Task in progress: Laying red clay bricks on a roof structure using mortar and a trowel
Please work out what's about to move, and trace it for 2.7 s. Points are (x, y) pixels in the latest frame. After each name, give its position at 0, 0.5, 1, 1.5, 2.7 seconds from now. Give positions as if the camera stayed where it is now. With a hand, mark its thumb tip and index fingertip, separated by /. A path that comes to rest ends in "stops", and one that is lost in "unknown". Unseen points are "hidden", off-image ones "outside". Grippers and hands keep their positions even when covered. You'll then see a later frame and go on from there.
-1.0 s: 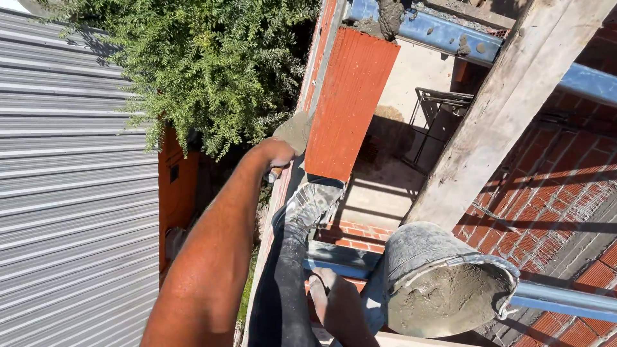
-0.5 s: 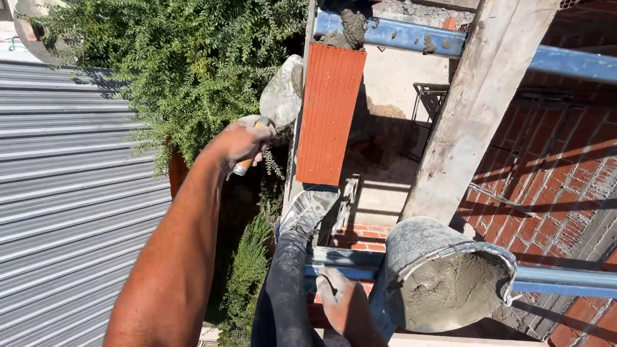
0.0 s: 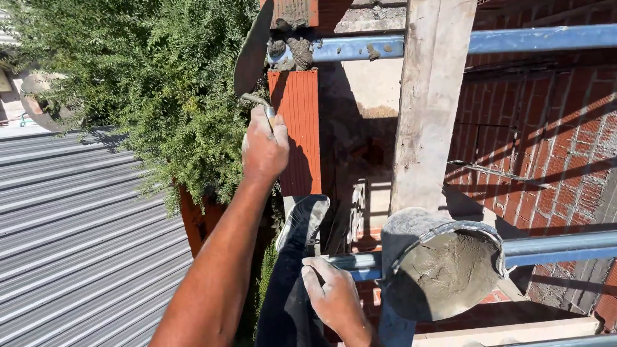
metal masonry trowel: (253, 60) (306, 160) (379, 264) (338, 170) (379, 94)
left hand: (278, 121)/(271, 116) (307, 223)/(307, 211) (295, 201)/(295, 174) (296, 169)/(303, 103) (307, 160)/(302, 119)
right hand: (306, 268)/(303, 260) (308, 204)/(293, 211) (370, 306)/(355, 315) (334, 184)/(333, 192) (354, 161)/(355, 152)

